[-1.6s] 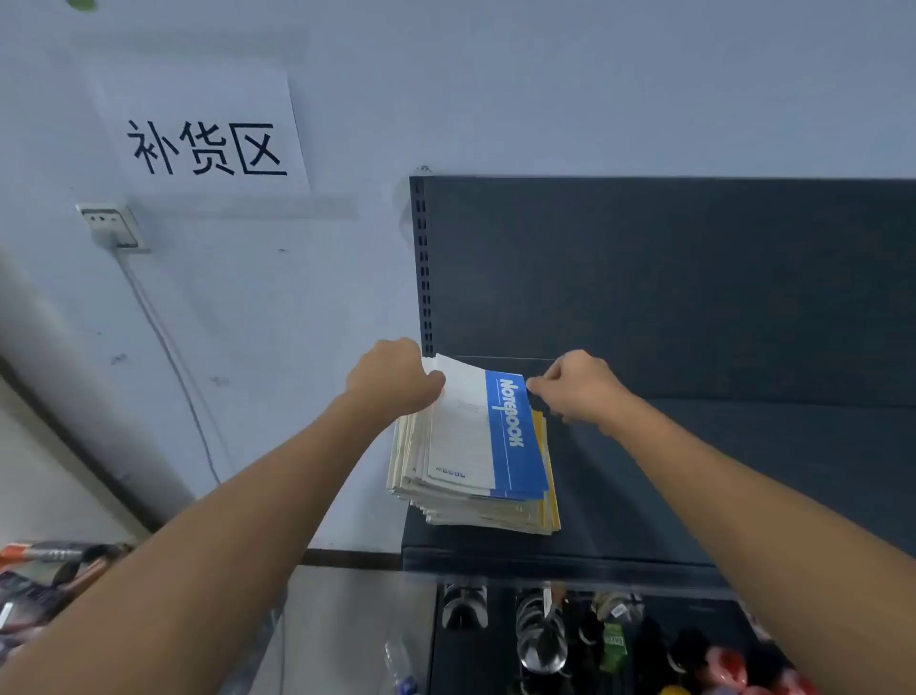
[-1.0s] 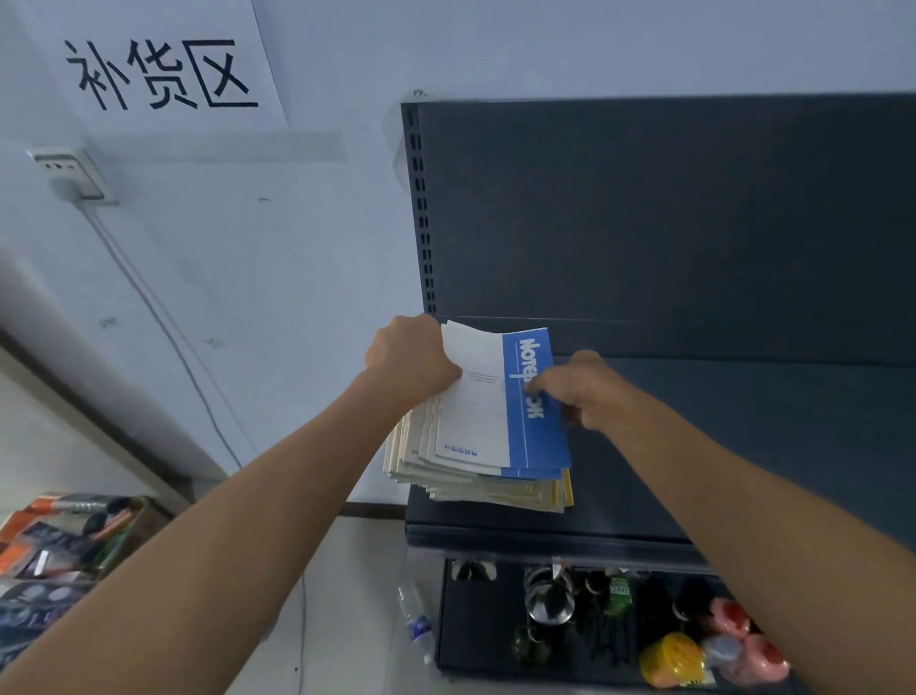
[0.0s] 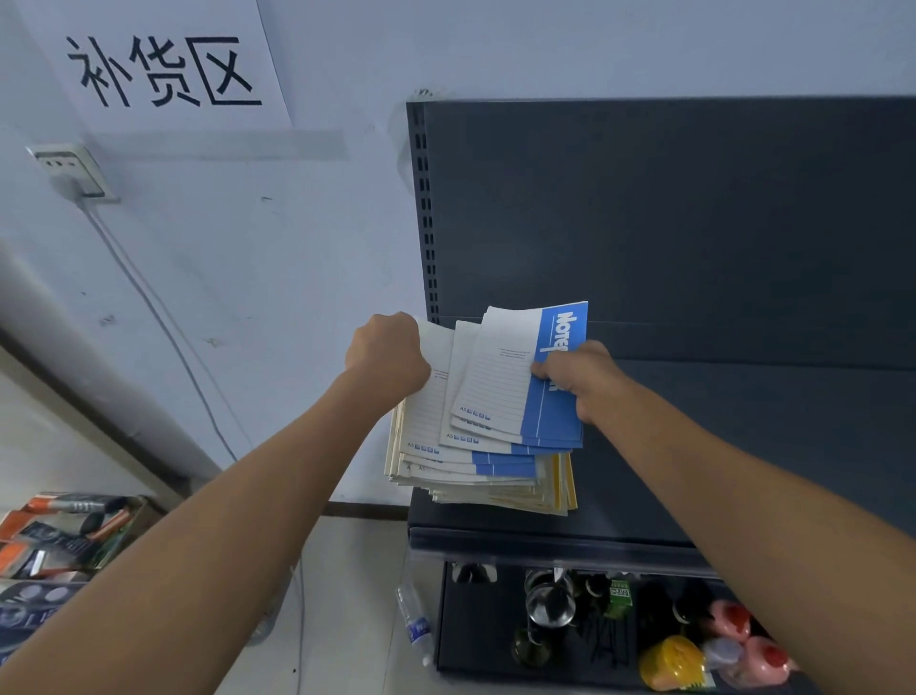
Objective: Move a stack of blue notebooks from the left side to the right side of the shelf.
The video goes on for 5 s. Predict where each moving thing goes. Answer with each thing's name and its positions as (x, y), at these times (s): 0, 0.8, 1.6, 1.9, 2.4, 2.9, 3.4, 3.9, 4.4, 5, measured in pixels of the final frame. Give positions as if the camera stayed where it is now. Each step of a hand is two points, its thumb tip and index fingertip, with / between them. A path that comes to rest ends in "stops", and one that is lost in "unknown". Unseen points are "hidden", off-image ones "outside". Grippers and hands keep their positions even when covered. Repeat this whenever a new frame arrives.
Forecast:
stack of blue and white notebooks: (508, 384) (514, 386) (507, 366) (505, 357) (629, 410) outside outside outside outside outside
left hand: (407, 362)/(401, 356) (433, 354)/(442, 365) (427, 335)/(424, 337) (469, 299)/(456, 319) (590, 370)/(563, 361) outside/(879, 410) outside outside outside outside
right hand: (527, 369)/(545, 361) (530, 372)/(549, 364) (523, 356)/(546, 352) (511, 351)/(520, 351) (658, 394)/(670, 396) outside outside outside outside outside

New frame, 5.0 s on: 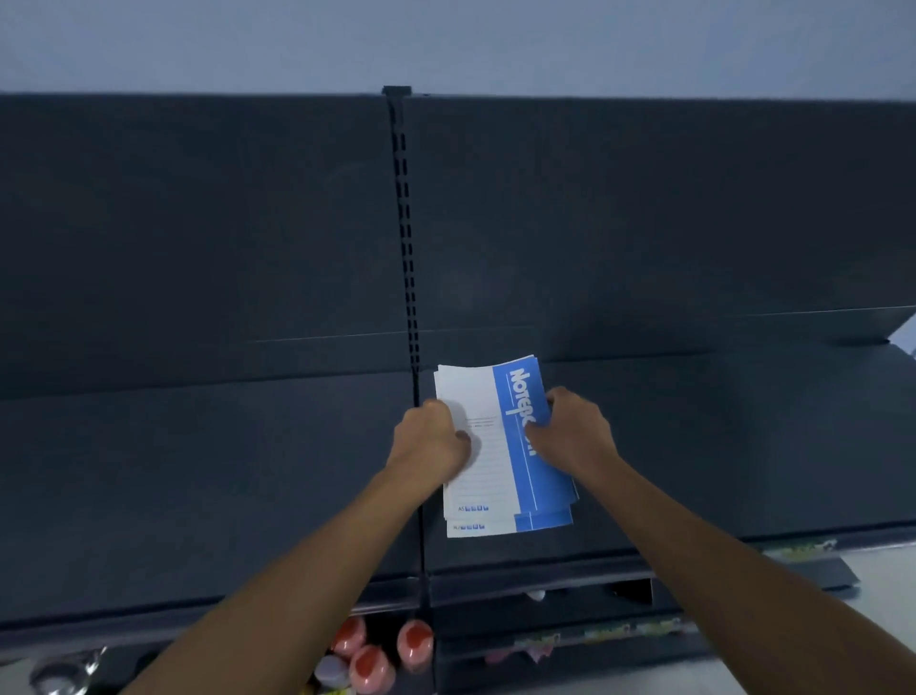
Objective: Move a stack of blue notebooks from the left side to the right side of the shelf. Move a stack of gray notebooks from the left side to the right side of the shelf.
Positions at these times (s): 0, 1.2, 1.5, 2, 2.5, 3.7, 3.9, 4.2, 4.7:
stack of blue and white notebooks: (501, 446) (483, 433) stops
left hand: (459, 425)/(440, 422) (301, 457)/(282, 456) (12, 566)/outside outside outside outside outside outside outside
right hand: (530, 419)/(542, 413) (364, 437)/(365, 422) (114, 508)/(106, 490) outside outside outside outside outside outside

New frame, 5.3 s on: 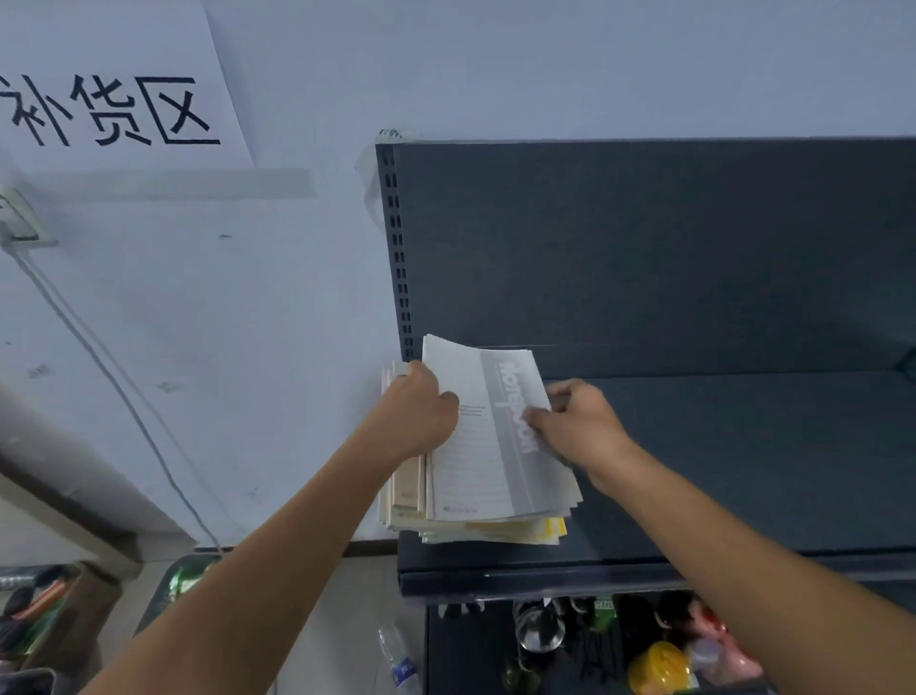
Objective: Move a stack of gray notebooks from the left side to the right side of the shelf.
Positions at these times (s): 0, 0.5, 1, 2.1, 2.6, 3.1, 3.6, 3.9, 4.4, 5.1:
stack of gray and white notebooks: (494, 431) (657, 448) outside outside outside outside outside outside outside hidden
left hand: (443, 388)/(432, 382) (613, 396)/(586, 377) (904, 420)/(870, 394) outside outside outside outside outside outside outside
right hand: (526, 408)/(534, 400) (694, 432)/(706, 434) outside outside outside outside outside outside outside outside

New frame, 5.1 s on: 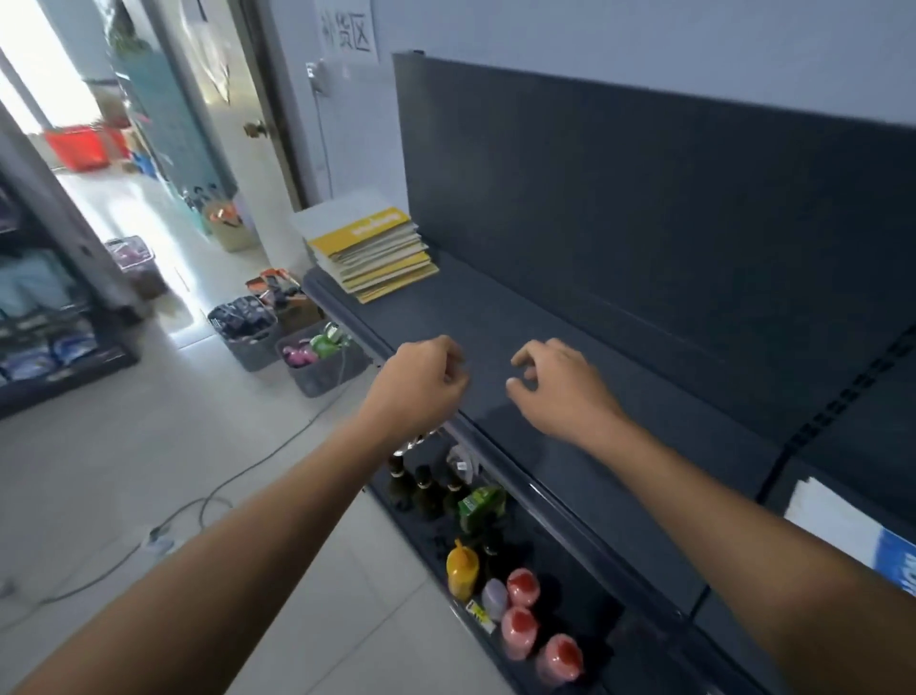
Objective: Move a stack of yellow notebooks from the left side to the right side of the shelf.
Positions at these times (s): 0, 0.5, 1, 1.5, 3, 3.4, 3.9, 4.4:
stack of yellow and white notebooks: (348, 221) (348, 221) (348, 221) (348, 221) (343, 222) (334, 219) (327, 215) (336, 196)
left hand: (460, 371)/(461, 362) (305, 310)/(309, 311) (281, 244)/(287, 246) (287, 206)/(295, 208) (339, 199)/(339, 201) (336, 197)/(333, 201) (326, 190)/(317, 187) (338, 170)/(333, 177)
right hand: (508, 376)/(513, 366) (340, 301)/(346, 293) (316, 241)/(319, 238) (325, 210)/(329, 208) (358, 221)/(370, 233) (357, 222)/(366, 235) (347, 224)/(363, 226) (358, 203)/(371, 216)

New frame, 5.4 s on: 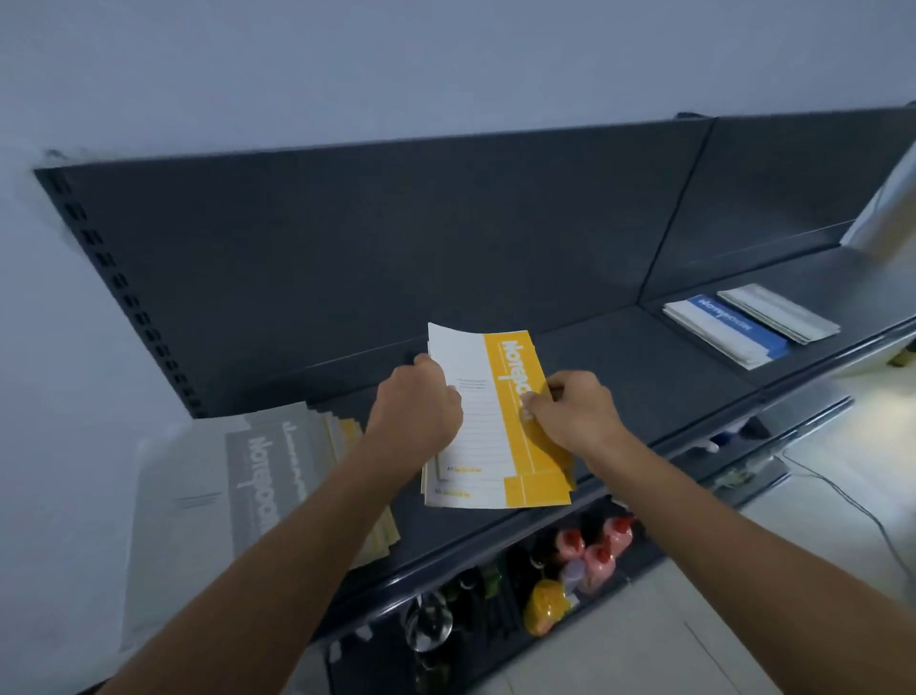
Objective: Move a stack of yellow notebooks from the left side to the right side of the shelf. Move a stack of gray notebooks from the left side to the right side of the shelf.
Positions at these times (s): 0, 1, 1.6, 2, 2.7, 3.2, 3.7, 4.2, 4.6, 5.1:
stack of yellow and white notebooks: (494, 418) (846, 352) (915, 318) outside (891, 282) (857, 281) (869, 276) (872, 269) hidden hidden
left hand: (446, 381)/(431, 385) (798, 323)/(776, 319) (870, 298)/(852, 288) (909, 292)/(893, 287) (843, 285)/(814, 281) (809, 292)/(791, 288) (811, 282)/(801, 279) (805, 281)/(788, 284) (806, 333)/(781, 337) (802, 457)/(781, 464)
right hand: (526, 390)/(539, 410) (867, 346)/(865, 348) outside outside (881, 284)/(878, 281) (842, 287)/(843, 287) (834, 276)/(831, 274) (809, 274)/(799, 277) (802, 316)/(788, 316) (775, 419)/(758, 414)

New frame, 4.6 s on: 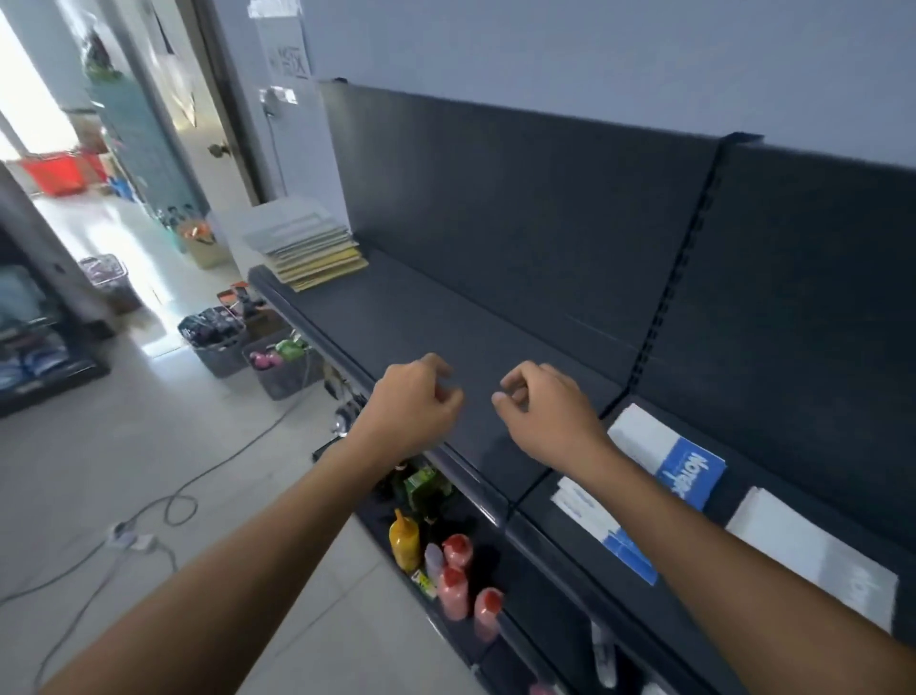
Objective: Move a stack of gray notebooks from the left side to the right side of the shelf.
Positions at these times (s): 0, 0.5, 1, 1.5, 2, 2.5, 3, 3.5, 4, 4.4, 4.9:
stack of gray and white notebooks: (275, 224) (275, 224) (275, 224) (275, 224) (275, 224) (275, 224) (276, 221) (273, 219) (274, 219) (282, 215) (296, 217)
left hand: (457, 385)/(450, 373) (269, 339)/(270, 337) (237, 278)/(238, 277) (217, 246)/(221, 246) (220, 224)/(229, 224) (266, 198)/(275, 200) (282, 209)/(277, 208) (284, 211)/(274, 208) (284, 207)/(276, 206) (287, 200)/(277, 203) (307, 204)/(305, 205)
right hand: (497, 390)/(504, 388) (311, 337)/(317, 331) (262, 274)/(268, 269) (253, 250)/(257, 247) (246, 236)/(254, 234) (292, 227)/(301, 225) (296, 233)/(293, 243) (293, 224)/(293, 234) (292, 224)/(303, 231) (303, 219)/(314, 225) (317, 220)/(320, 222)

